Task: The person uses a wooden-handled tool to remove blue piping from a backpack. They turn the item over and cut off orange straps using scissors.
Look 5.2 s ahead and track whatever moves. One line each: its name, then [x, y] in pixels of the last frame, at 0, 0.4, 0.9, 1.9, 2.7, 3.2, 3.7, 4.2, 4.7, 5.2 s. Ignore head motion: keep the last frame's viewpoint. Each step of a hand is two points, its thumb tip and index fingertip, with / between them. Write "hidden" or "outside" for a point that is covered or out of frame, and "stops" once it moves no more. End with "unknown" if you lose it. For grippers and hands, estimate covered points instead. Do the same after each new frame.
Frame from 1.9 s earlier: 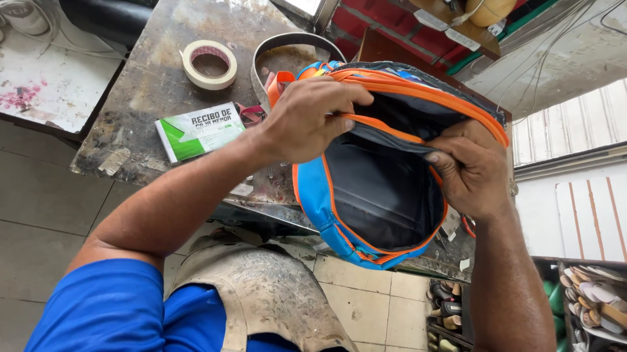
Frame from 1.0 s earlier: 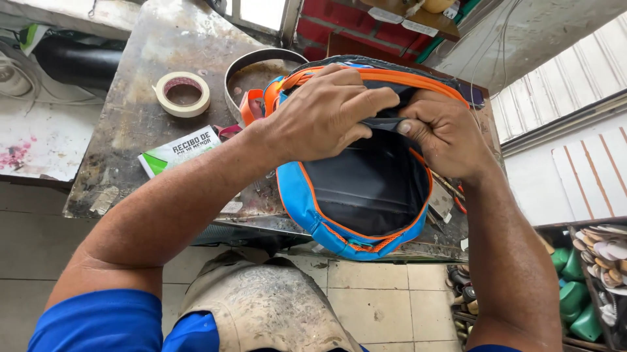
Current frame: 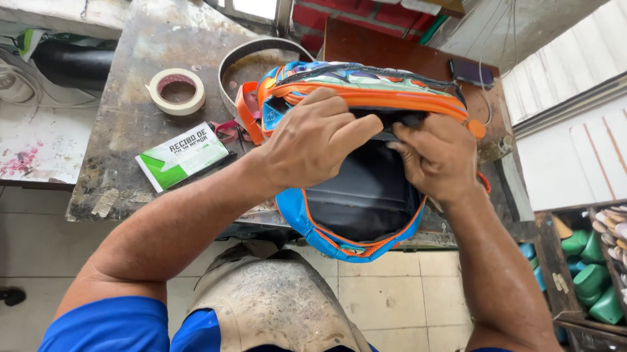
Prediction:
blue and orange cartoon backpack: [361, 142] [346, 153] [349, 167] [352, 178] [330, 172] [329, 177] [333, 153] [362, 157] [368, 135] [359, 152]
left hand: [360, 127]/[371, 129] [333, 199]/[330, 208] [322, 223]/[317, 232] [333, 240]/[329, 240] [297, 232]/[293, 239] [287, 236]/[281, 249] [306, 198]/[301, 184] [370, 115]/[370, 109] [368, 62]/[373, 71] [345, 107]/[368, 107]
right hand: [392, 146]/[396, 131] [385, 204]/[406, 192] [396, 223]/[413, 204] [370, 233]/[379, 227] [333, 238]/[340, 237] [329, 242]/[333, 257] [357, 209]/[360, 202] [401, 129]/[415, 101] [439, 108]/[461, 91] [432, 127]/[453, 121]

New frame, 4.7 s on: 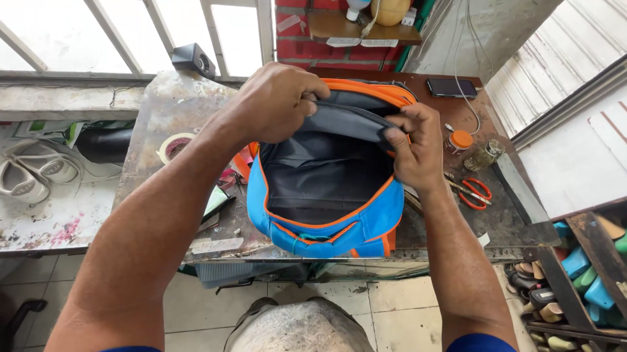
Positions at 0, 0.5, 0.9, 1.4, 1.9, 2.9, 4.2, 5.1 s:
blue and orange cartoon backpack: [328, 164] [323, 180] [324, 181] [323, 180] [318, 186] [317, 190] [307, 189] [292, 184]
left hand: [311, 105]/[318, 111] [299, 144]/[323, 140] [362, 147]/[359, 149] [367, 139]/[354, 143] [361, 173]/[343, 178] [337, 200]/[335, 183] [292, 190]/[287, 188] [241, 167]/[245, 167]
right hand: [390, 130]/[404, 112] [385, 147]/[402, 139] [386, 151]/[403, 141] [388, 158]/[411, 156] [381, 180]/[408, 176] [359, 190]/[373, 185] [295, 192]/[301, 180] [279, 176]/[283, 171]

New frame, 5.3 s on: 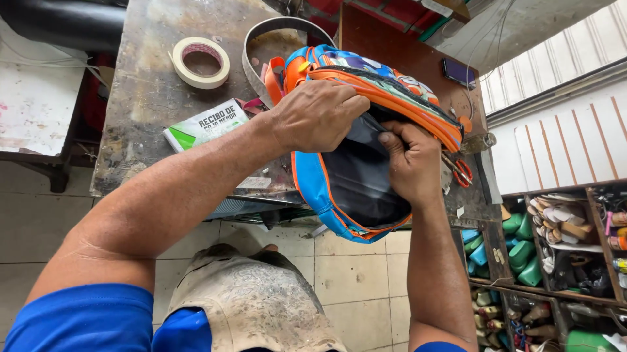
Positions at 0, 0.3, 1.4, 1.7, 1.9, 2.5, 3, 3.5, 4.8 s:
blue and orange cartoon backpack: [367, 139] [370, 140] [367, 120] [357, 110] [353, 103] [369, 131] [331, 129] [325, 113] [325, 113]
left hand: [354, 114]/[357, 112] [351, 118]/[348, 119] [351, 122]/[342, 129] [342, 121]/[331, 125] [341, 120]/[330, 125] [344, 122]/[342, 126] [211, 180]/[214, 173] [163, 67]/[171, 33] [116, 60]/[111, 20]
right hand: [380, 128]/[379, 127] [370, 140]/[376, 132] [357, 137]/[360, 147] [352, 139]/[357, 152] [358, 139]/[361, 152] [403, 164]/[407, 157] [350, 216]/[355, 190] [218, 140]/[207, 104] [155, 75]/[164, 78]

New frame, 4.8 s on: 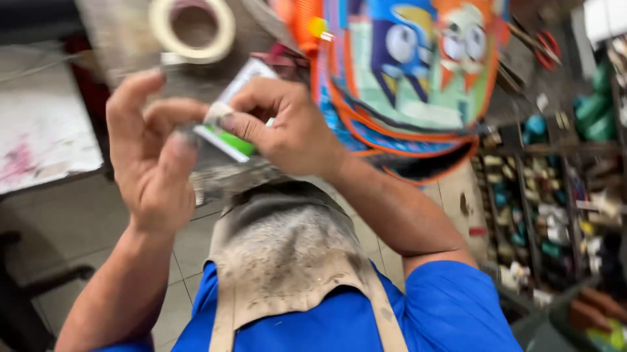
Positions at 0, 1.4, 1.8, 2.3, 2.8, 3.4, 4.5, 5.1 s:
blue and orange cartoon backpack: [407, 73] [487, 114] [499, 93] [505, 77] [508, 68] [508, 79] [476, 130] [481, 121]
small piece of masking tape: [218, 114] outside outside outside outside outside hidden hidden
left hand: [190, 136]/[157, 78] [591, 129]/[561, 134] [624, 75]/outside outside outside [613, 5]/outside [455, 184]/[475, 171] [480, 191]/[470, 196]
right hand: [226, 123]/[235, 122] [555, 150]/[597, 126] [626, 69]/outside outside outside outside [497, 174]/[517, 165] [496, 143]/[511, 124]

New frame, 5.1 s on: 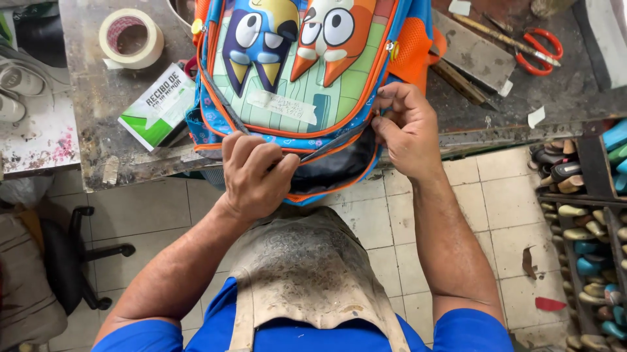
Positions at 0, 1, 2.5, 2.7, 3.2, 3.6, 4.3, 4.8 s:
blue and orange cartoon backpack: [299, 78] [260, 33] [252, 56] [249, 53] [255, 56] [264, 49] [273, 81] [272, 91]
left hand: [286, 155]/[289, 164] [181, 55]/[201, 54] [313, 8]/[302, 32] [319, 48]/[322, 49] [246, 94]/[243, 74] [174, 87]/[129, 95] [312, 104]/[300, 67] [304, 88]/[302, 88]
right hand: [373, 118]/[378, 91] [326, 22]/outside outside outside outside outside [533, 45]/[523, 29] [538, 52]/[527, 44]

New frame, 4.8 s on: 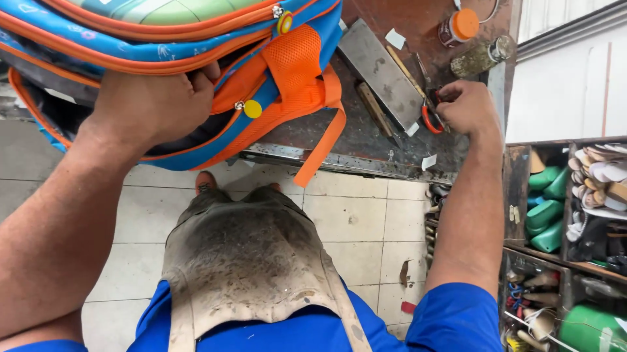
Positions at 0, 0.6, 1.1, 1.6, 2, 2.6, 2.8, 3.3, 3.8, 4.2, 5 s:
blue and orange cartoon backpack: [176, 54] [181, 57] [181, 63] [182, 59] [188, 61] [188, 61] [188, 61] [217, 42] [174, 25] [183, 26] [179, 14]
orange-handled scissors: [431, 106] [444, 96] [487, 76] [444, 113] [442, 114] [555, 174] [485, 177] [380, 140] [221, 40] [286, 90] [251, 133]
thin wooden-handled paintbrush: [409, 78] [408, 71] [432, 26] [394, 134] [394, 134] [451, 103] [426, 76] stops
left hand: [201, 66]/[201, 65] [211, 61]/[198, 78] [214, 78]/[197, 89] [177, 143]/[196, 92] [366, 153]/[383, 147] [432, 87]/[430, 85] [418, 115]/[426, 104] [206, 129]/[192, 150] [133, 101]/[146, 81] [169, 74]/[184, 58] [199, 79]/[200, 73]
right hand: [442, 108]/[437, 97] [450, 97]/[463, 71] [541, 64]/[518, 56] [428, 105]/[449, 97] [432, 104]/[456, 100] [581, 169]/[577, 166] [523, 171]/[522, 159] [353, 154]/[360, 126] [186, 50]/[183, 19] [225, 104]/[243, 60] [231, 115]/[217, 131]

